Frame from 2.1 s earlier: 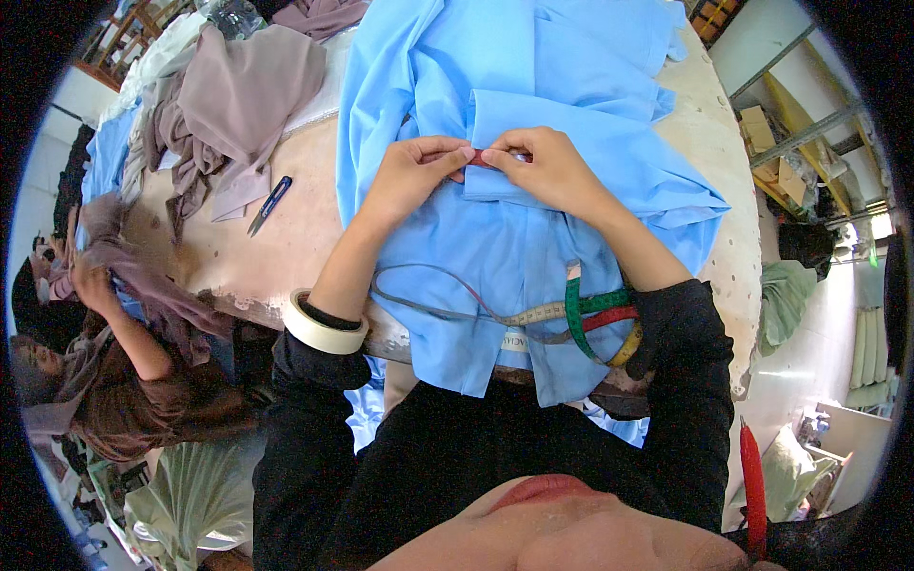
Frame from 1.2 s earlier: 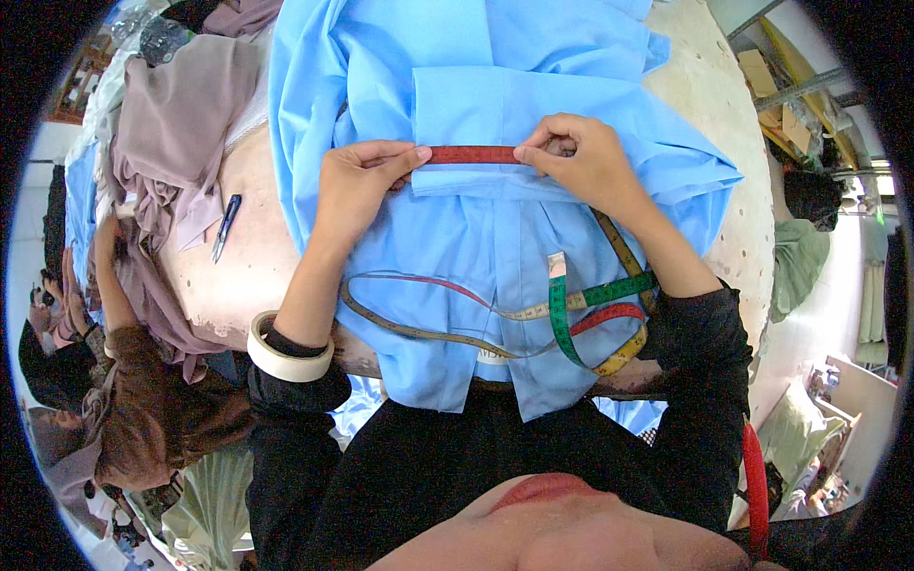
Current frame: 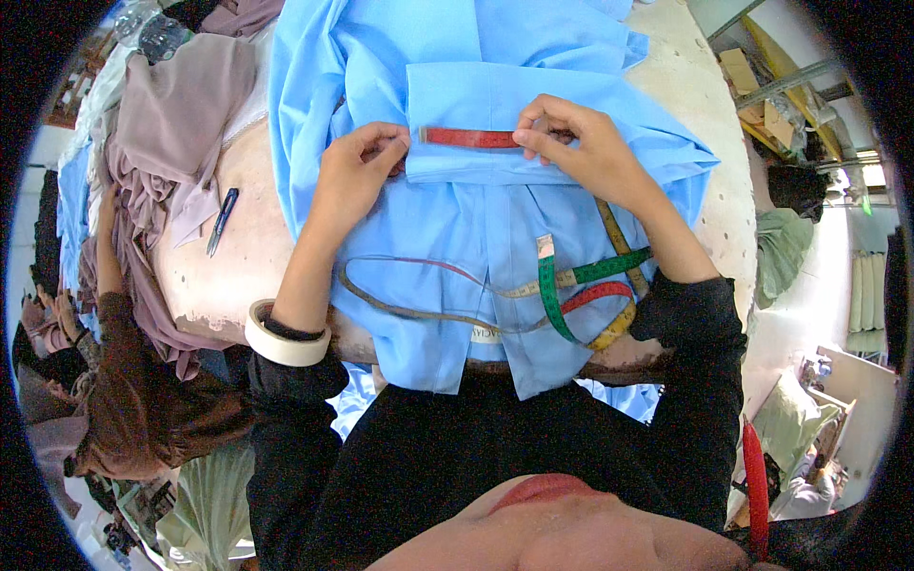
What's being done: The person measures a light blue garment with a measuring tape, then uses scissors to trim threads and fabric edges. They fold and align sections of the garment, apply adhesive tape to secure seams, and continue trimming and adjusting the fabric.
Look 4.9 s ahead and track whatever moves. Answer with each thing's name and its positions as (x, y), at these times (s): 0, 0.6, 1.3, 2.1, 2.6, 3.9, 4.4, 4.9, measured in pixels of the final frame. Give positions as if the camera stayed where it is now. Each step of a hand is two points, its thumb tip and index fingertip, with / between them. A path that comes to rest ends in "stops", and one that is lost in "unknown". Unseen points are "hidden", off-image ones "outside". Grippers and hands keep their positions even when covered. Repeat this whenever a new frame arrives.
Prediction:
light blue V-neck garment: (478, 174) (478, 174) (478, 174) (485, 240) (486, 191) hidden (734, 228) (529, 106)
multicolored measuring tape: (536, 274) (512, 389) (194, 219) (216, 227) stops
left hand: (406, 142)/(408, 140) (475, 275)/(409, 176) (302, 182)/(264, 141) (382, 356)/(408, 337) (388, 239)/(361, 212) unknown
right hand: (513, 147)/(515, 132) (482, 215)/(459, 175) (584, 174)/(588, 153) (568, 372)/(565, 317) (599, 264)/(604, 263) unknown

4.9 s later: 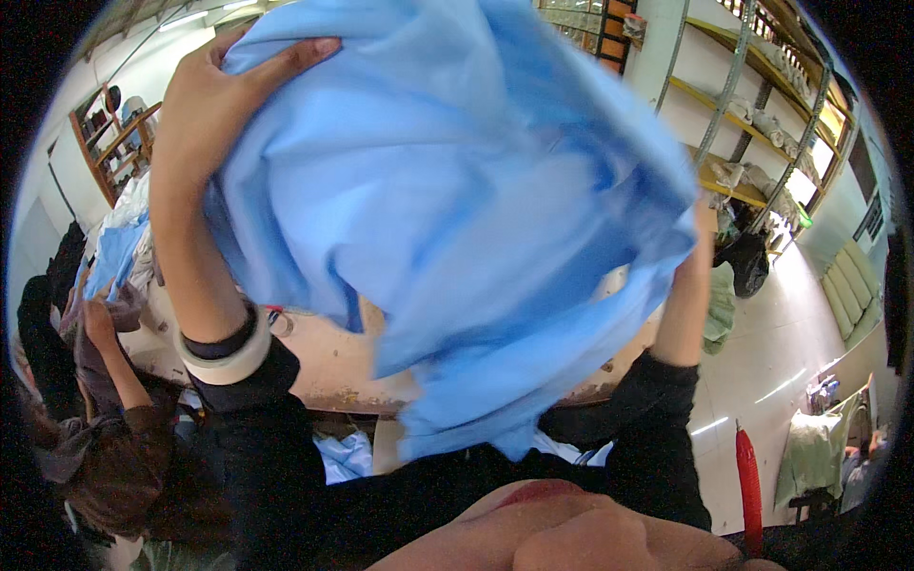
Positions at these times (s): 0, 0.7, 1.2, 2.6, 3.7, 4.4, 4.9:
light blue V-neck garment: (450, 200) (474, 296) (476, 291) (470, 330) (460, 334) (457, 335) (469, 330)
left hand: (301, 63)/(277, 53) (412, 357)/(403, 332) (378, 357)/(379, 354) (338, 341)/(334, 337) (332, 343)/(307, 326) stops
right hand: (651, 175)/(645, 162) (611, 316)/(624, 297) (612, 331)/(594, 306) (638, 320)/(646, 330) (663, 319)/(667, 311) (667, 316)/(664, 309) (659, 317)/(661, 309)

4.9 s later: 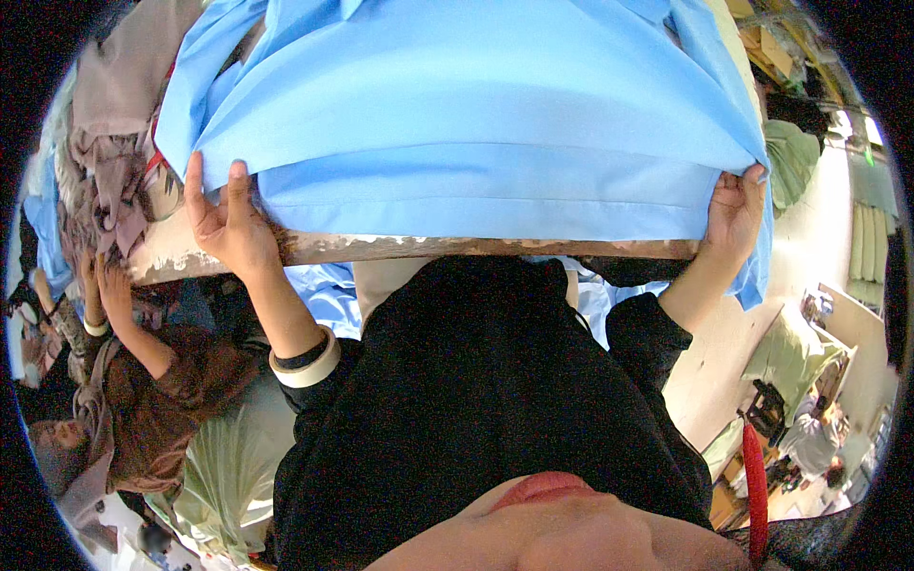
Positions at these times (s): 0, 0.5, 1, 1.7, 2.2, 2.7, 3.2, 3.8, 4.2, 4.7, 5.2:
light blue V-neck garment: (471, 100) (511, 104) (500, 98) (478, 111) (434, 123) (429, 104) (434, 37) (436, 50) (469, 58) (469, 60) (474, 64)
left hand: (242, 166)/(199, 155) (220, 184)/(184, 163) (180, 159)/(195, 152) (201, 139)/(221, 138) (215, 145)/(196, 132) (264, 262)/(256, 248) (197, 115)/(183, 93) (206, 126)/(174, 104) (193, 132)/(166, 114) (193, 133)/(166, 113) (189, 136)/(160, 119)
right hand: (752, 168)/(755, 156) (755, 171)/(765, 161) (745, 153)/(737, 143) (751, 147)/(745, 175) (741, 157)/(753, 152) (697, 241)/(697, 223) (765, 116)/(758, 108) (763, 134)/(761, 127) (763, 135)/(762, 130) stops

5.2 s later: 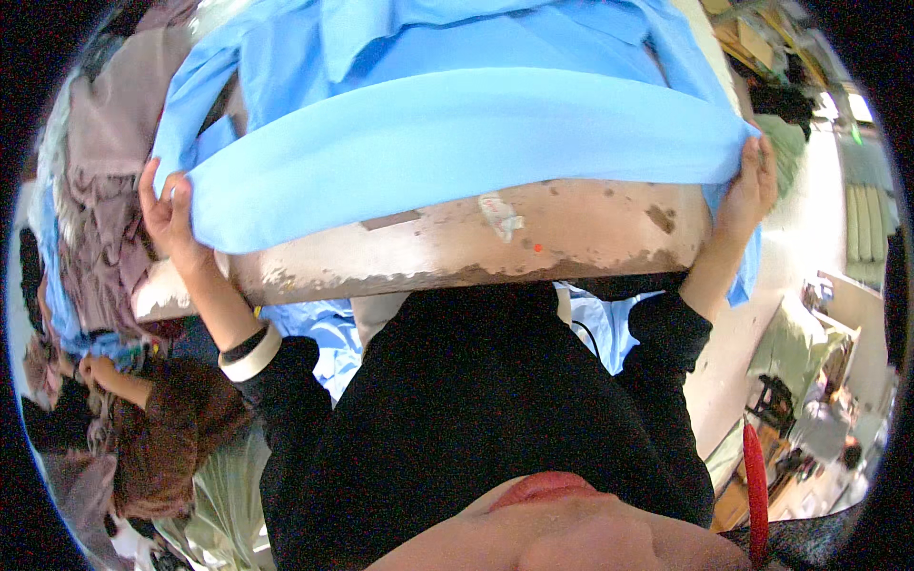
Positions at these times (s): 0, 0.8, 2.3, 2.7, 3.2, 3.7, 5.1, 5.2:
light blue V-neck garment: (450, 100) (508, 87) hidden hidden (497, 125) (478, 154) (462, 154) (462, 152)
left hand: (185, 179)/(156, 161) (210, 179)/(190, 151) unknown
right hand: (748, 138)/(749, 128) (720, 132)/(727, 114) unknown

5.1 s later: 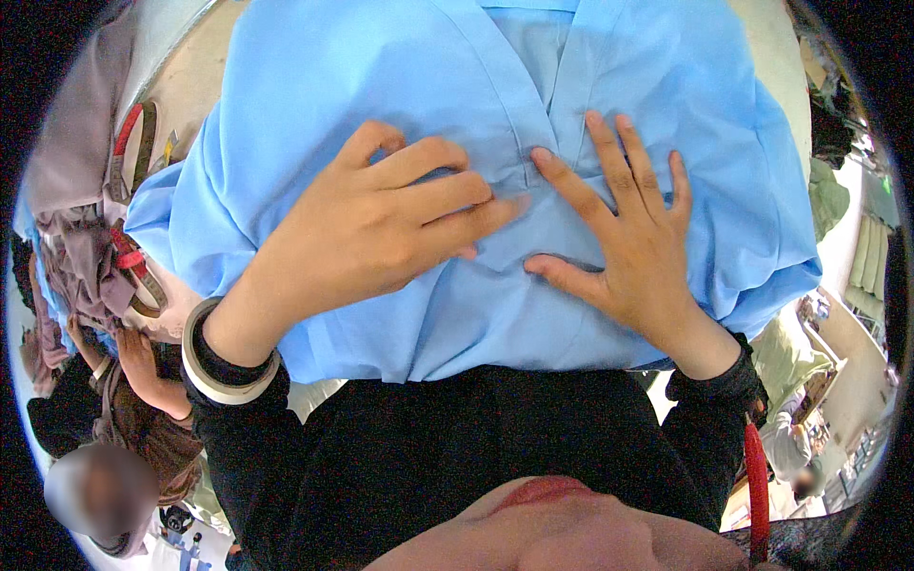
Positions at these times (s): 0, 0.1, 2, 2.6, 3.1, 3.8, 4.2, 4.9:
light blue V-neck garment: (493, 200) (493, 201) (393, 482) (465, 235) (463, 171) (460, 187) (462, 190) (459, 236)

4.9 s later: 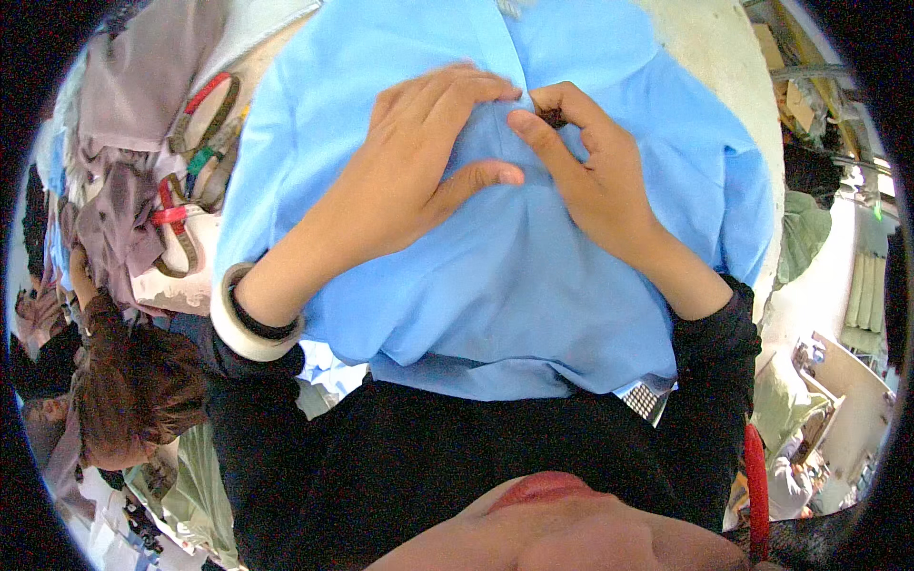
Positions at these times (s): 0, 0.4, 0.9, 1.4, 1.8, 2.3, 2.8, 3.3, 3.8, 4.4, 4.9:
light blue V-neck garment: (500, 221) (508, 288) (494, 276) (489, 277) (486, 274) (488, 273) (488, 272) (479, 267) (435, 254) (467, 241) (474, 246)
dark blue thread snips: (189, 183) (189, 183) (189, 183) (189, 183) (189, 183) (189, 183) (189, 183) (189, 183) (189, 183) (205, 91) outside
left hand: (502, 152)/(510, 99) (547, 203)/(529, 168) (521, 187)/(496, 162) (513, 241)/(536, 206) (497, 254)/(542, 184) (496, 242)/(541, 163) (498, 247)/(556, 172) (512, 234)/(553, 149) (545, 206)/(555, 171) (492, 178)/(510, 136) (523, 186)/(539, 147)
right hand: (508, 126)/(522, 121) (555, 228)/(607, 109) (530, 260)/(592, 142) (536, 248)/(551, 193) (536, 255)/(544, 177) (537, 244)/(552, 178) (539, 244)/(522, 235) (558, 200)/(560, 174) (268, 114)/(268, 105) (234, 137)/(232, 125) outside

